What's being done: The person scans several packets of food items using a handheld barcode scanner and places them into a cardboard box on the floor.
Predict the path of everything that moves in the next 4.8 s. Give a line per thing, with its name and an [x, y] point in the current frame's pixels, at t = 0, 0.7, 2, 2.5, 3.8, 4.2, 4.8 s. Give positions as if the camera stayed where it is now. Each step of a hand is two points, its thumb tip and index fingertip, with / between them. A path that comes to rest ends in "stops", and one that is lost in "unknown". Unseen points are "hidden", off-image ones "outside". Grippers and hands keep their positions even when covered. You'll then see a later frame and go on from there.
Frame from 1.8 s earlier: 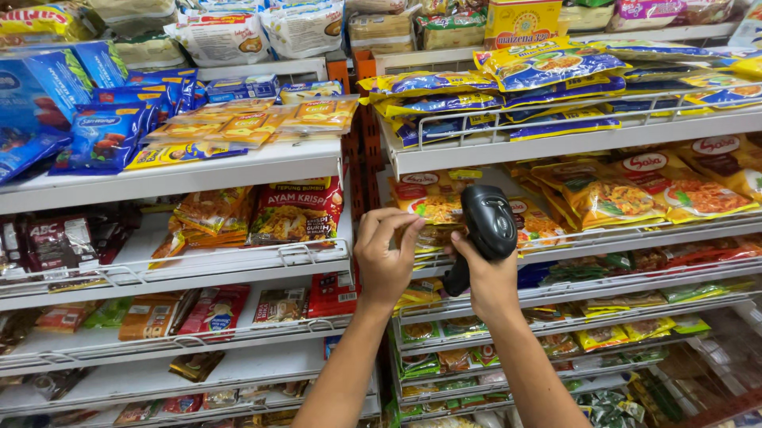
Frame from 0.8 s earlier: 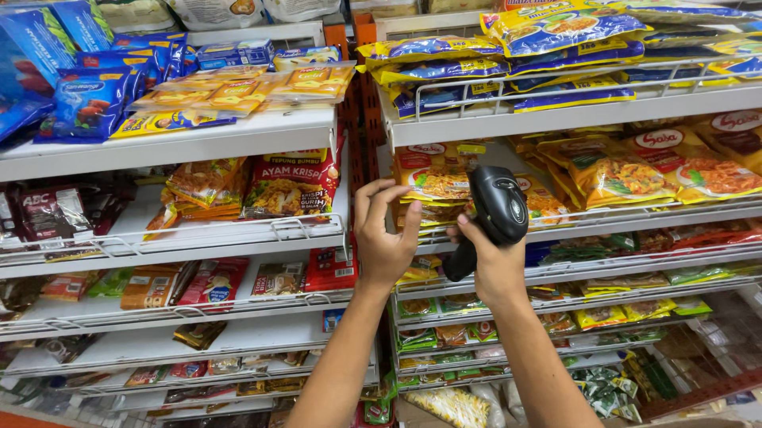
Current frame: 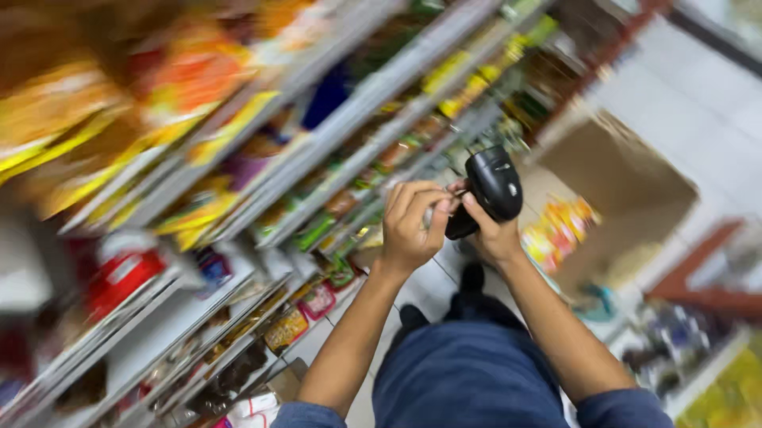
black handheld barcode scanner: [491, 187] [610, 224] [534, 218] [597, 220] [508, 243] [530, 248] [550, 238]
yellow Sasa seasoning packet: hidden [562, 236] [519, 251] [565, 225] [456, 230] [477, 255] [510, 265]
left hand: [444, 203]/[442, 200] [533, 236]/[540, 225] [523, 218]/[525, 204] [546, 229]/[554, 211] [446, 246]/[450, 226] [480, 252]/[476, 235] [516, 246]/[512, 245]
right hand: [464, 201]/[461, 188] [591, 229]/[590, 227] [525, 225]/[530, 219] [597, 238]/[584, 219] [477, 250]/[490, 237] [505, 257]/[518, 244] [524, 252]/[531, 243]

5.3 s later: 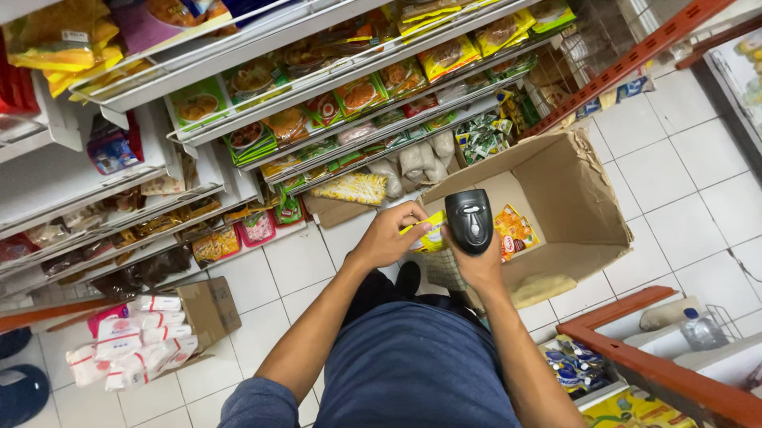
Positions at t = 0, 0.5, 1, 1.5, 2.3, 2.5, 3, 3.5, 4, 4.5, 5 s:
black handheld barcode scanner: [469, 220] [447, 254] [461, 249] [454, 236] [490, 249] [469, 253] [494, 226] [481, 229] [452, 236] [475, 210] [445, 170]
green and white checkered cloth: [439, 267] [439, 267] [439, 267] [433, 257] [449, 266] [441, 276] [452, 242] [450, 241] [434, 240] hidden hidden
yellow Sasa seasoning packet: [427, 232] [415, 226] [419, 228] [395, 237] [428, 258] [421, 265] [389, 244] [392, 249] [394, 249] [425, 230] [388, 199]
left hand: [427, 227]/[424, 225] [413, 218]/[410, 217] [411, 222]/[409, 220] [376, 233]/[379, 233] [416, 258]/[421, 258] [414, 261]/[417, 258] [354, 247]/[363, 242] [360, 250]/[367, 247] [364, 248]/[371, 247] [435, 279]/[435, 268] [366, 206]/[364, 196]
right hand: [441, 232]/[453, 222] [442, 274]/[447, 254] [449, 265]/[459, 249] [446, 257]/[456, 240] [448, 264]/[463, 249] [441, 271]/[450, 261] [467, 243]/[475, 233] [468, 253]/[474, 238] [445, 253]/[450, 240] [444, 231]/[447, 207] [413, 199]/[420, 162]

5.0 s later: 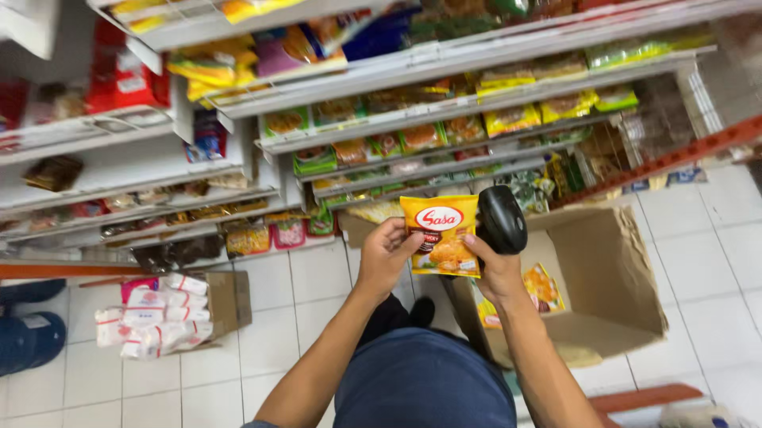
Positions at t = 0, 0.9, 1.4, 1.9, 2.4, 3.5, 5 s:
black handheld barcode scanner: [501, 220] [492, 82] outside outside outside [541, 338] [544, 304]
yellow Sasa seasoning packet: [441, 234] [374, 34] outside outside outside hidden hidden
left hand: [420, 236]/[419, 227] [350, 48]/[315, 32] [351, 26]/outside outside [384, 18]/outside [518, 299]/[534, 292] [506, 291]/[517, 278]
right hand: [465, 240]/[478, 208] [428, 96]/[447, 77] outside outside [419, 18]/outside [531, 321]/[529, 324] [531, 296]/[535, 302]

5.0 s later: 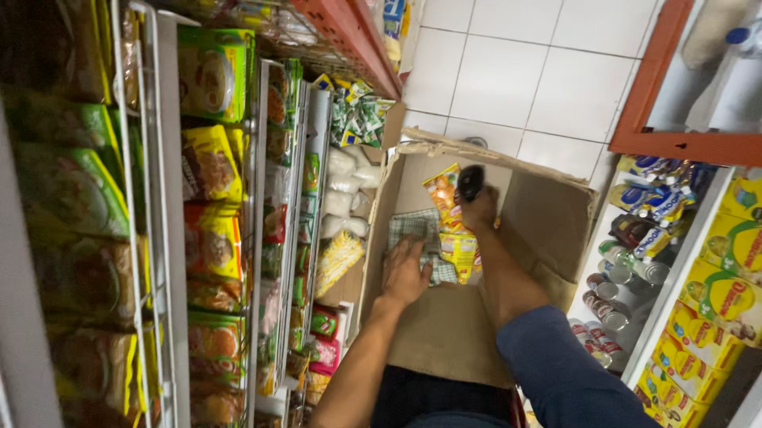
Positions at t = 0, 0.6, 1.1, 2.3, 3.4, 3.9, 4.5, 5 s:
black handheld barcode scanner: [470, 183] [453, 185] [449, 193] [449, 327] [420, 405] outside outside outside
yellow Sasa seasoning packet: hidden hidden [434, 227] [412, 357] outside outside outside outside
yellow-orange Sasa seasoning packet: [445, 191] [431, 196] [418, 216] [363, 378] outside stops
left hand: [428, 264]/[422, 239] [428, 266]/[420, 244] [416, 279]/[407, 260] [361, 345]/[358, 331] outside/[371, 402] outside outside outside
right hand: [454, 194]/[464, 189] [443, 202]/[461, 184] [443, 221]/[448, 201] [432, 349]/[436, 330] [405, 426]/[405, 405] outside outside outside

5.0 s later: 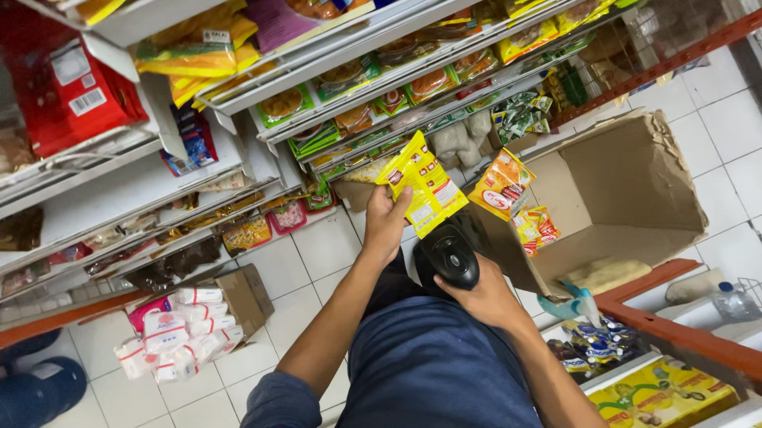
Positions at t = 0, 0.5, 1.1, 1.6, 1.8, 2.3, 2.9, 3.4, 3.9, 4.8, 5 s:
black handheld barcode scanner: [450, 256] [467, 240] [495, 176] [525, 117] [508, 106] outside outside outside [638, 218] [471, 250] [486, 240]
green and white checkered cloth: [505, 207] [505, 207] [505, 207] [505, 207] [505, 207] [505, 207] [505, 207] [505, 207] [505, 207] [505, 207] [515, 221]
yellow Sasa seasoning packet: [421, 184] [414, 191] [442, 191] [434, 153] [408, 85] outside outside outside hidden hidden hidden
left hand: [409, 188]/[405, 176] [394, 187]/[401, 179] [401, 186]/[398, 166] [401, 153]/[405, 146] [369, 93]/[374, 83] outside outside outside [554, 185]/[566, 169] [537, 218]/[540, 211] [541, 215]/[545, 208]
right hand: [437, 282]/[442, 256] [442, 258]/[455, 240] [463, 207]/[459, 174] [478, 138]/[486, 109] [453, 131]/[470, 98] outside outside outside [618, 204]/[618, 200] [467, 253]/[478, 249] [480, 244]/[478, 251]

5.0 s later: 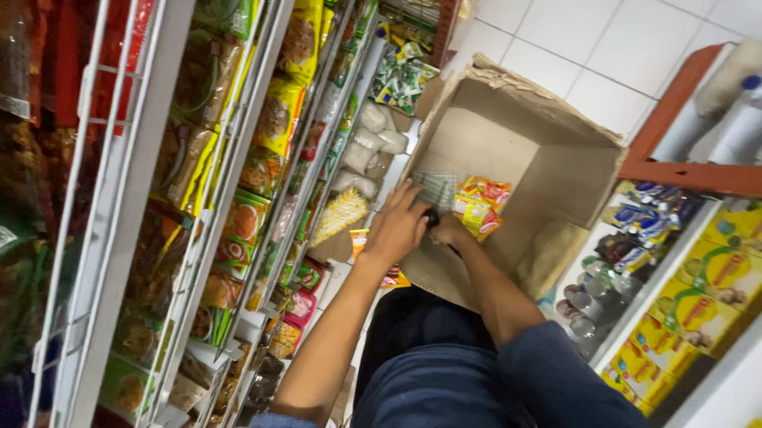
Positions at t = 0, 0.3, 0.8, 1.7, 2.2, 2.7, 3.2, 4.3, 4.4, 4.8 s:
black handheld barcode scanner: [431, 219] [454, 205] [508, 286] [458, 259] [434, 266] [348, 354] [324, 360] [386, 255] [379, 243] [396, 247]
green and white checkered cloth: [436, 193] [423, 200] [447, 261] [428, 286] [404, 280] [349, 353] [340, 371] [379, 266] [372, 247] [377, 249]
yellow-orange Sasa seasoning packet: [377, 262] [377, 262] [377, 262] [371, 263] [364, 259] [313, 328] [264, 384] [323, 353] [326, 354] [340, 357]
left hand: [425, 221]/[426, 208] [414, 216]/[415, 202] [430, 258]/[414, 225] [366, 251]/[334, 239] [373, 250]/[360, 242] [317, 328]/[327, 307] [267, 378]/[272, 344] [309, 323]/[329, 298] [308, 327]/[332, 293] [320, 334]/[343, 303]
right hand: [426, 229]/[433, 232] [445, 221]/[450, 221] [496, 316]/[477, 278] [435, 283]/[434, 254] [412, 283]/[414, 265] [342, 371]/[347, 355] [326, 378]/[327, 362] [376, 280]/[386, 258] [378, 264]/[388, 243] [390, 273]/[397, 252]

